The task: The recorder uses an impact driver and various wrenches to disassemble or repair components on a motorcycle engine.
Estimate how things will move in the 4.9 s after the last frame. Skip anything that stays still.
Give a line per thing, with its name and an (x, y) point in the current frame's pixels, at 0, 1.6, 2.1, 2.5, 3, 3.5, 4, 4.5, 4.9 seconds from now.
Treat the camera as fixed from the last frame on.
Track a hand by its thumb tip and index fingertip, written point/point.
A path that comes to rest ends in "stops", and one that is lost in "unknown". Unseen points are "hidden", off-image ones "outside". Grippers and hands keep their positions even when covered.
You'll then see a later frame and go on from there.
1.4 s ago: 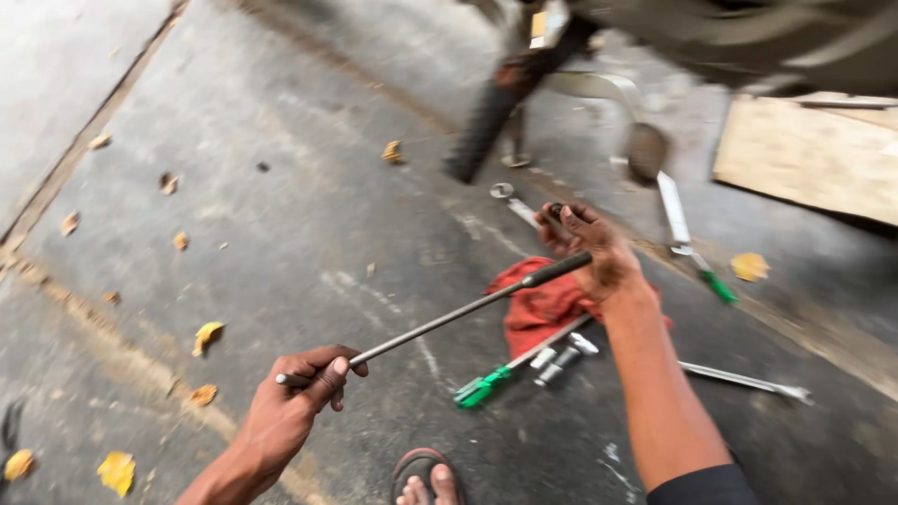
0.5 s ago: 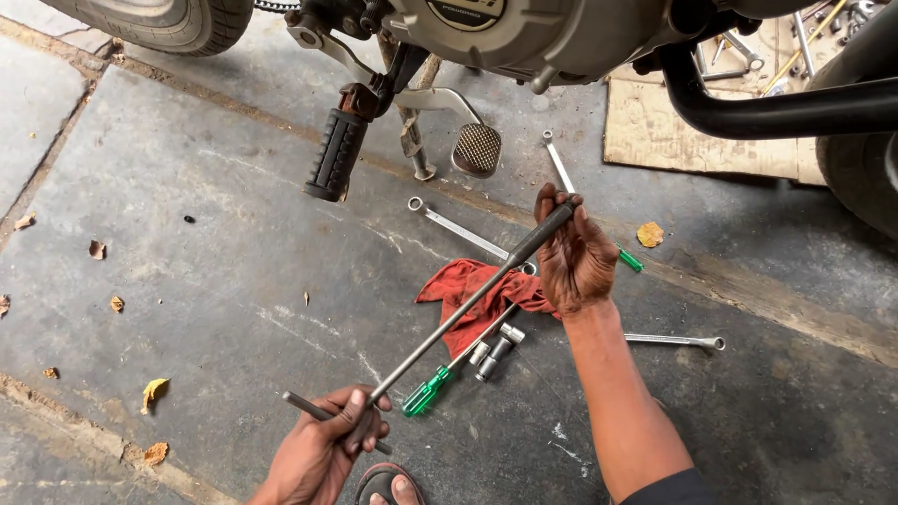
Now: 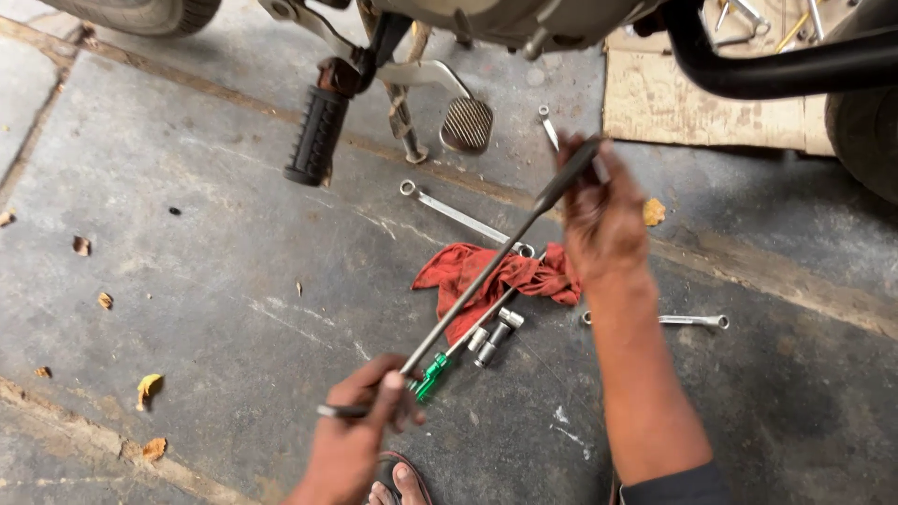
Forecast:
T-handle socket wrench: (484, 275) (550, 203) (572, 203) (576, 192) (604, 169) (617, 186) (604, 192) (595, 214) (598, 201)
left hand: (398, 373)/(421, 376) (517, 283)/(534, 294) (544, 266)/(561, 279) (547, 264)/(569, 277) (571, 259)/(568, 276) (510, 307)/(461, 262) (508, 340)/(545, 355) (395, 411)/(396, 391) (554, 302)/(570, 295)
right hand: (604, 148)/(587, 146) (619, 85)/(611, 90) unknown

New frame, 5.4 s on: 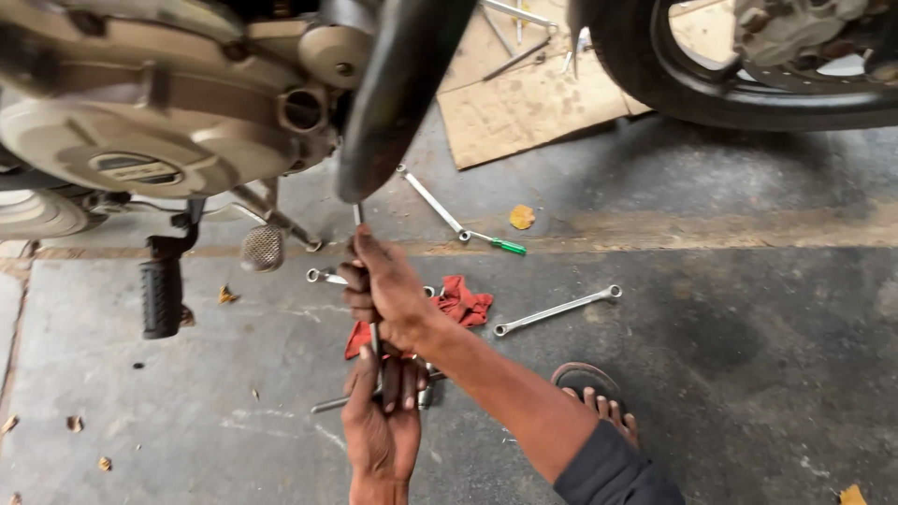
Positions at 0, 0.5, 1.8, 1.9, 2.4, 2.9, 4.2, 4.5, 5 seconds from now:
T-handle socket wrench: (366, 274) (364, 264) (375, 257) (374, 256) (356, 259) (346, 263) stops
left hand: (365, 350)/(387, 354) (358, 348)/(380, 360) (369, 347)/(389, 364) (368, 347)/(388, 365) (361, 345)/(379, 366) (352, 345)/(376, 365) (352, 347)/(369, 364) (352, 341)/(373, 359) (353, 343)/(371, 371)
right hand: (364, 226)/(363, 262) (364, 220)/(359, 256) (370, 214)/(378, 253) (369, 216)/(378, 255) (350, 221)/(362, 261) (344, 224)/(356, 262) (353, 210)/(355, 255) stops

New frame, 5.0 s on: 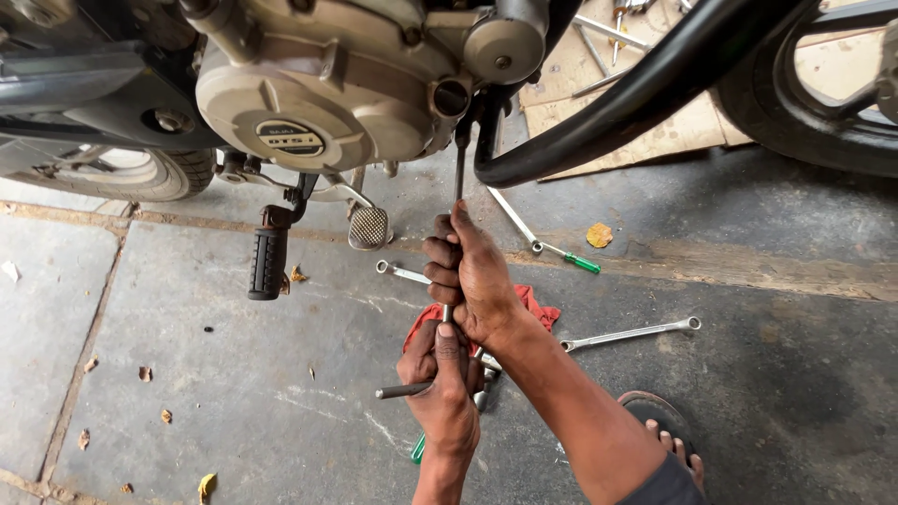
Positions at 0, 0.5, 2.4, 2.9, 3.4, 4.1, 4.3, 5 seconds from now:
T-handle socket wrench: (453, 252) (465, 268) (439, 340) (433, 321) (423, 288) (458, 273) (456, 269) (448, 283)
left hand: (445, 324)/(459, 352) (442, 369)/(461, 375) (393, 410)/(404, 412) unknown
right hand: (462, 200)/(458, 242) (483, 236)/(467, 277) (638, 489)/(649, 467) (638, 462)/(665, 469) (461, 251)/(447, 280) (489, 230)/(476, 266) (498, 242)/(473, 275) (472, 269)/(444, 307)

